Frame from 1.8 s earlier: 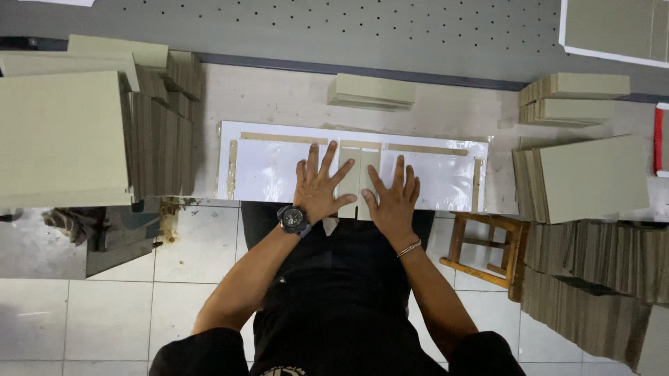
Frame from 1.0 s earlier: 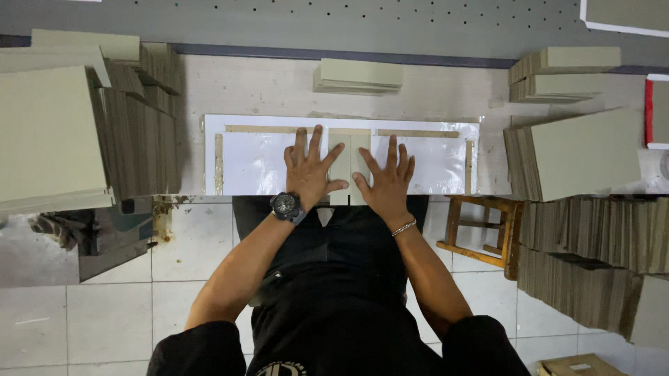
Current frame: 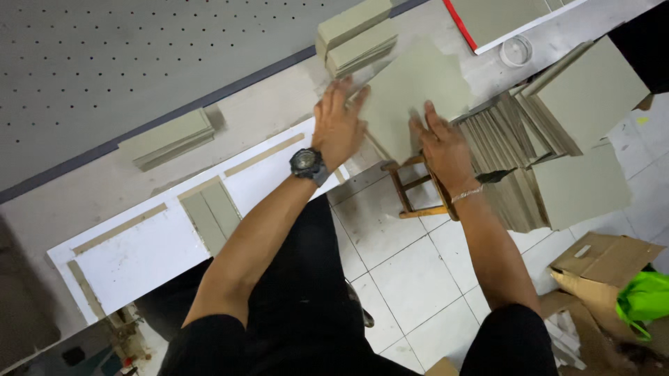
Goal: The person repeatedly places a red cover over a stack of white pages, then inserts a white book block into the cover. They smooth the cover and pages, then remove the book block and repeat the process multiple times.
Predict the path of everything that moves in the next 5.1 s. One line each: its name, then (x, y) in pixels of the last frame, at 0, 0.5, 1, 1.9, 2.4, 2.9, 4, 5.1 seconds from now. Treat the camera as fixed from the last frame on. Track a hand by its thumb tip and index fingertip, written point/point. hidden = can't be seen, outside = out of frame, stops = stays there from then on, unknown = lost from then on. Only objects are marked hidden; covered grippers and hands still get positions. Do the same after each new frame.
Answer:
large grey cardboard panel: (418, 101) (564, 146) (509, 174) (290, 184) stops
large grey cardboard panel: hidden (408, 92) (398, 103) (134, 267) (140, 265) (150, 255) (146, 260) (146, 260)
left hand: (361, 125)/(367, 88) (421, 145)/(403, 99) (363, 96)/(377, 87) (105, 323)/(132, 300) (117, 318)/(139, 295) (133, 301)/(146, 284) (208, 223)/(185, 196) (137, 225)/(118, 202)
right hand: (421, 141)/(415, 120) (541, 183)/(537, 184) (494, 217)/(507, 207) (280, 217)/(254, 219) (254, 238)/(223, 223) (190, 250)/(179, 221) (238, 199)/(234, 175) (141, 110)/(112, 58)

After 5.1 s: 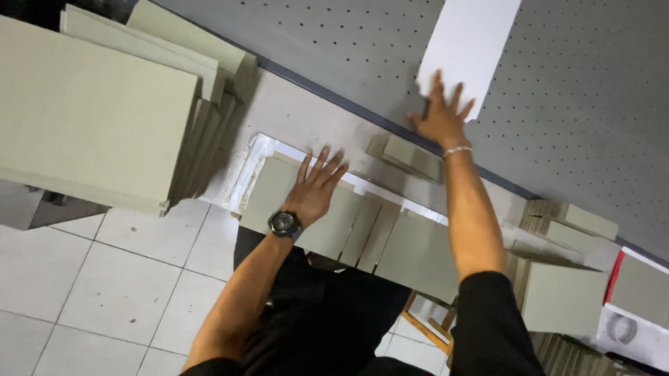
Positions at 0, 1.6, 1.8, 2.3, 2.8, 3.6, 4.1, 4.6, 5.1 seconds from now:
red cover sheet with white back: (467, 47) (399, 258) (375, 252) (369, 240) (375, 242) (366, 234) stops
left hand: (330, 183)/(347, 164) (267, 197)/(277, 173) (254, 193)/(270, 167) (251, 186)/(265, 160) (260, 187)/(276, 163) (257, 188)/(268, 162) (282, 182)/(273, 164) stops
right hand: (409, 115)/(440, 73) (536, 309)/(547, 294) (506, 301)/(513, 285) (493, 283)/(499, 268) (490, 285)/(495, 271) (469, 261)/(476, 248) (454, 254)/(475, 245) (301, 201)/(328, 177) (420, 237)/(454, 230)

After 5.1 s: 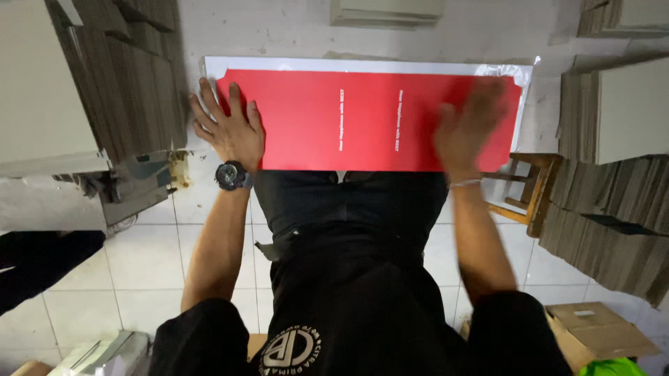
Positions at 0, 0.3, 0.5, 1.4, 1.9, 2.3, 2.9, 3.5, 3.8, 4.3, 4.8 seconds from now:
narrow grey cardboard strip: hidden hidden hidden hidden (396, 10) outside outside hidden hidden hidden hidden
narrow grey cardboard strip: hidden hidden hidden hidden (434, 9) outside outside hidden hidden hidden hidden
large grey cardboard panel: hidden hidden hidden hidden (578, 6) outside outside hidden hidden hidden hidden
large grey cardboard panel: hidden hidden hidden hidden (283, 20) outside outside hidden hidden hidden hidden
red cover sheet with white back: (369, 121) (369, 121) (369, 121) (366, 119) (415, 8) outside outside stops
narrow grey cardboard strip: (389, 6) (389, 6) (389, 6) (389, 6) (389, 6) (389, 6) outside (413, 135) (388, 139) (391, 136) (392, 119)
narrow grey cardboard strip: hidden hidden hidden hidden hidden hidden outside outside (361, 112) (363, 135) (369, 119)
left hand: (251, 99)/(233, 83) (252, 100)/(233, 82) (253, 98)/(234, 81) (264, 152)/(267, 132) outside unknown
right hand: (435, 101)/(476, 74) (327, 109)/(352, 70) (325, 108)/(351, 69) (475, 153)/(472, 135) outside outside outside (416, 153)/(407, 159) (394, 156)/(390, 156) (404, 149)/(415, 137) (386, 118)/(393, 86)

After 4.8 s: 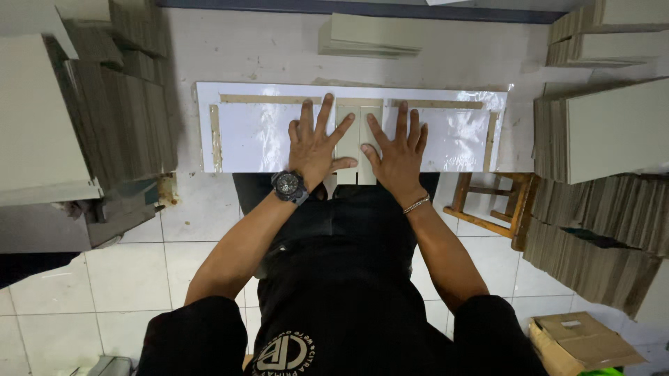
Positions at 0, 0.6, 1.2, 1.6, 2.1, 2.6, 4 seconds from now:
large grey cardboard panel: (620, 134) (620, 134) (612, 149) (663, 146) (554, 131) (437, 146) (433, 149)
large grey cardboard panel: hidden hidden (648, 96) (634, 144) (409, 101) (276, 140) (281, 141)
left hand: (358, 163)/(354, 113) (385, 156)/(391, 101) (541, 108)/(602, 91) (654, 114)/(666, 73) (375, 97)/(377, 84) (255, 170)/(254, 166) (261, 168)/(260, 177)
right hand: (363, 143)/(369, 114) (423, 144)/(456, 112) (626, 185)/(627, 187) outside (565, 190)/(579, 197) (447, 172)/(457, 168) (353, 123)/(368, 95)

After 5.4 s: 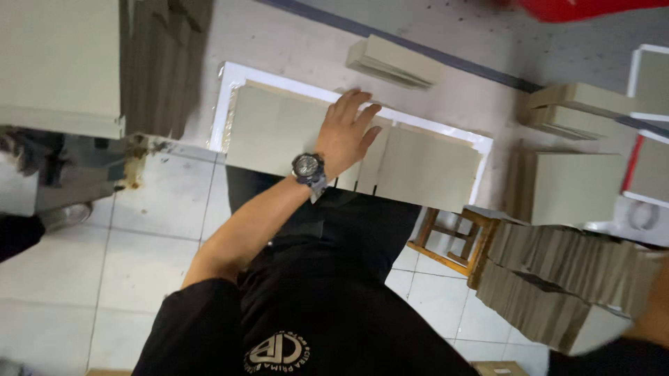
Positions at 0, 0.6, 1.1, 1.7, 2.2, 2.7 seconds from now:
red cover sheet with white back: hidden (554, 125) (365, 160) (352, 150) (368, 152) (376, 152)
left hand: (378, 124)/(379, 105) (384, 95)/(371, 81) (234, 132)/(246, 107) (229, 122)/(242, 95) stops

